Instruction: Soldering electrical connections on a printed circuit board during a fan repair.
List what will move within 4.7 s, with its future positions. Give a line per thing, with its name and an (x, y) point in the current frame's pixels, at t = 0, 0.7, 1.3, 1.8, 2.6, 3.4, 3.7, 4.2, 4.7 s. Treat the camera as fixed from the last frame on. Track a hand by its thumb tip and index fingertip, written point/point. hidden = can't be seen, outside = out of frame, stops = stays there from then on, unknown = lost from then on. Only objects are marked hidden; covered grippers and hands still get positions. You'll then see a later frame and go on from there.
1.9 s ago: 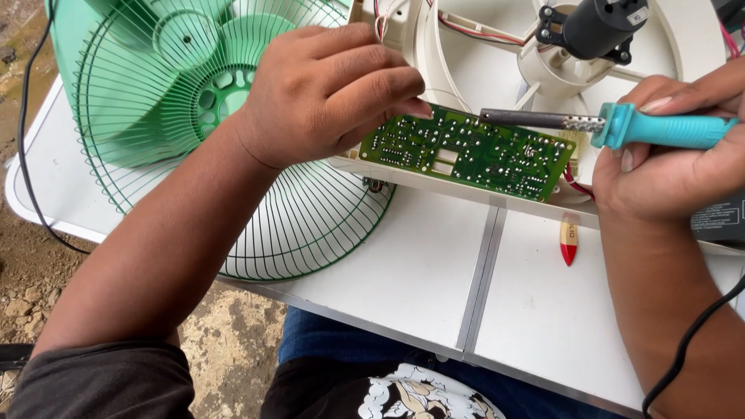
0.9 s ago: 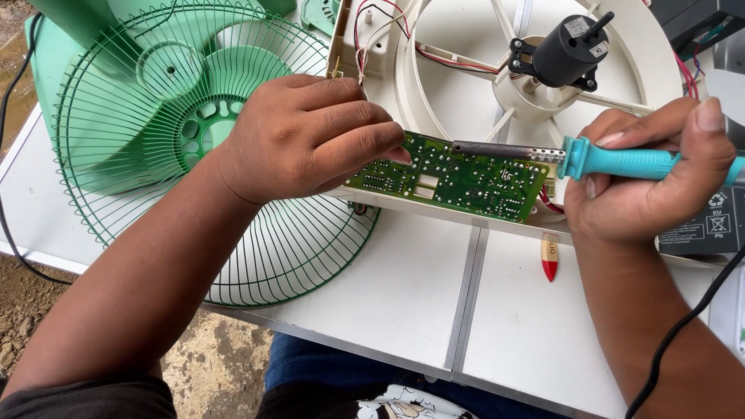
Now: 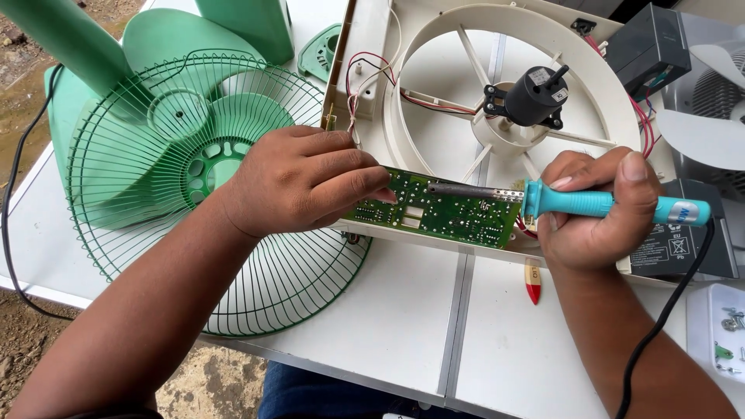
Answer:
turquoise soldering iron: (559, 201) (559, 205) (566, 197) (559, 198) (559, 199) (570, 196) (578, 191) (571, 199) (554, 202)
left hand: (394, 193)/(382, 176) (394, 195)/(380, 176) (387, 184)/(368, 167) (388, 181)/(369, 166) (393, 178)/(372, 166) (390, 182)/(372, 168) (392, 183)/(373, 171) (390, 191)/(375, 175) (389, 191)/(377, 174)
right hand: (632, 163)/(575, 195) (612, 167)/(573, 199) (636, 158)/(581, 190) (626, 162)/(574, 191) (630, 164)/(578, 193) (644, 163)/(588, 191) (658, 161)/(597, 187) (647, 166)/(588, 191) (621, 162)/(571, 194)

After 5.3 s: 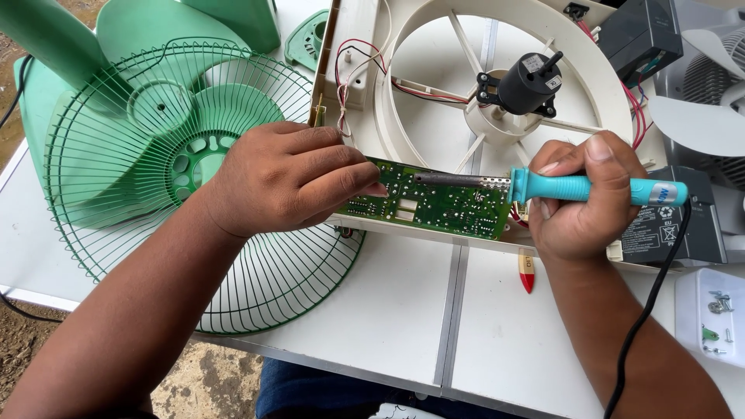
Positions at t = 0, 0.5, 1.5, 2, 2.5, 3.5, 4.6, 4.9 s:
turquoise soldering iron: (545, 187) (545, 187) (555, 189) (565, 184) (558, 195) (548, 197) (559, 191) (558, 190)
left hand: (383, 185)/(369, 169) (383, 186)/(370, 171) (377, 181)/(361, 165) (373, 176)/(356, 159) (373, 179)/(356, 163) (374, 180)/(359, 166) (376, 172)/(357, 160) (377, 169)/(360, 163)
right hand: (595, 144)/(564, 177) (597, 146)/(567, 178) (622, 148)/(576, 183) (657, 151)/(588, 177) (649, 161)/(581, 185) (642, 168)/(568, 188) (654, 167)/(586, 183) (653, 165)/(587, 181)

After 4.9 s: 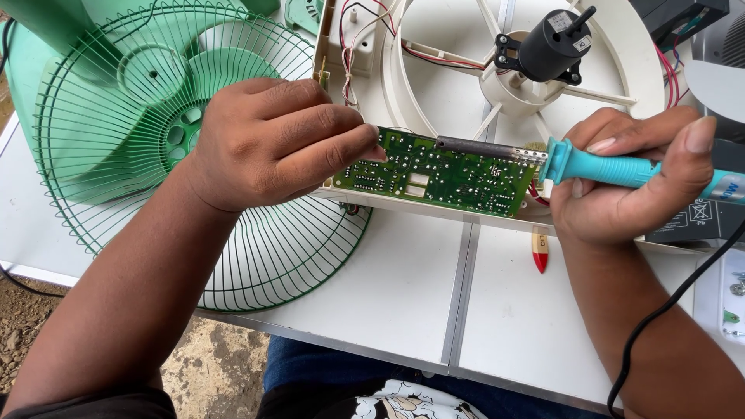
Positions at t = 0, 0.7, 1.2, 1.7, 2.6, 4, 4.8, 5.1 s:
turquoise soldering iron: (585, 165) (579, 164) (570, 165) (567, 164) (573, 156) (562, 162) (567, 169) (570, 168)
left hand: (386, 141)/(368, 135) (382, 155)/(371, 146) (380, 154)/(371, 144) (375, 151)/(372, 142) (387, 157)/(368, 144) (386, 152)/(371, 140) (385, 143)/(364, 134) (387, 139)/(363, 130)
right hand: (702, 136)/(618, 155) (691, 134)/(608, 153) (670, 130)/(594, 155) (655, 124)/(587, 155) (668, 115)/(600, 144) (630, 115)/(585, 155) (655, 127)/(596, 158) (682, 135)/(594, 156)

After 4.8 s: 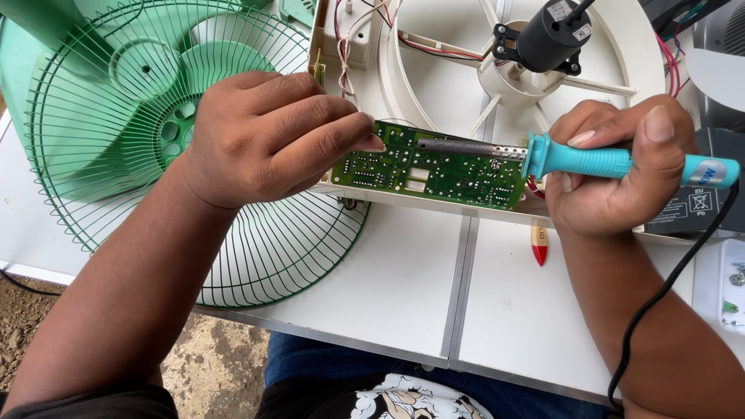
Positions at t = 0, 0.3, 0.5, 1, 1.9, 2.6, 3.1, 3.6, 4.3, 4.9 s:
turquoise soldering iron: (568, 159) (571, 158) (565, 147) (584, 142) (562, 139) (562, 137) (564, 137) (571, 140) (556, 148) (548, 147)
thin solder wire: (396, 121) (397, 118) (393, 117) (400, 122) (396, 124) (393, 124) (389, 121) (388, 121) (380, 120) (381, 121)
left hand: (384, 135)/(362, 126) (385, 131)/(361, 122) (384, 129)/(360, 121) (387, 138)/(366, 125) (386, 137)/(364, 128) (378, 144)/(360, 127) (369, 134)/(350, 119) stops
right hand: (657, 116)/(597, 148) (686, 123)/(595, 147) (682, 115)/(590, 138) (688, 95)/(607, 132) (613, 88)/(582, 133) (611, 89)/(587, 131) (616, 90)/(591, 132) (648, 89)/(592, 135) (645, 108)/(577, 137) (610, 105)/(572, 140)

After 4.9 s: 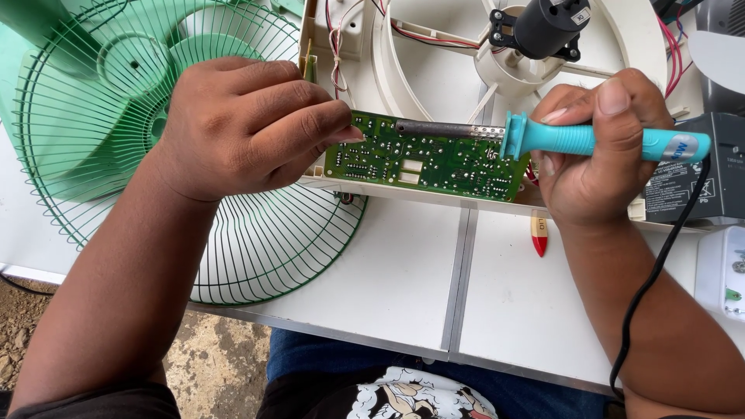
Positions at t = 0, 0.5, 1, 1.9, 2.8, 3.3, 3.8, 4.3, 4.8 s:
turquoise soldering iron: (545, 137) (541, 143) (540, 150) (542, 151) (553, 150) (556, 157) (580, 141) (589, 127) (597, 128)
thin solder wire: (372, 114) (370, 115) (369, 113) (359, 106) (376, 115) (388, 126) (404, 114) (414, 78) (456, 125)
left hand: (359, 128)/(339, 112) (354, 124)/(336, 112) (351, 116)/(333, 108) (332, 94)/(315, 90) (357, 122)/(339, 112) (375, 137)/(359, 123) (391, 139)/(366, 127) (388, 90)/(394, 67) (429, 129)/(431, 112)
right hand: (608, 92)/(569, 130) (592, 102)/(565, 133) (587, 110)/(565, 138) (587, 111)/(568, 140) (615, 110)/(583, 138) (623, 117)/(588, 143) (664, 98)/(609, 137) (681, 83)/(619, 119) (696, 79)/(630, 121)

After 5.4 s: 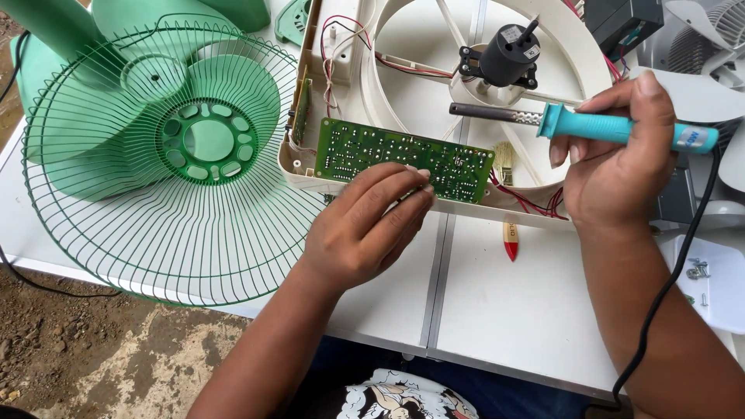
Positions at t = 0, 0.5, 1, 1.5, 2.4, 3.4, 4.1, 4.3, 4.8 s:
turquoise soldering iron: (579, 125) (569, 164) (583, 167) (594, 151) (586, 154) (584, 154) (592, 170) (583, 178) (590, 173)
left hand: (426, 201)/(426, 189) (391, 194)/(392, 189) (420, 208)/(419, 202) (427, 173)/(428, 168) (427, 186)/(430, 175) (429, 183)/(433, 175) (432, 187)/(439, 179) (432, 186)/(438, 178) (427, 180)/(433, 174)
right hand: (650, 84)/(592, 115) (648, 138)/(581, 153) (659, 131)/(590, 157) (658, 121)/(605, 144) (641, 123)/(595, 148) (639, 120)/(593, 146) (656, 137)/(608, 163) (651, 145)/(603, 171) (655, 138)/(605, 165)

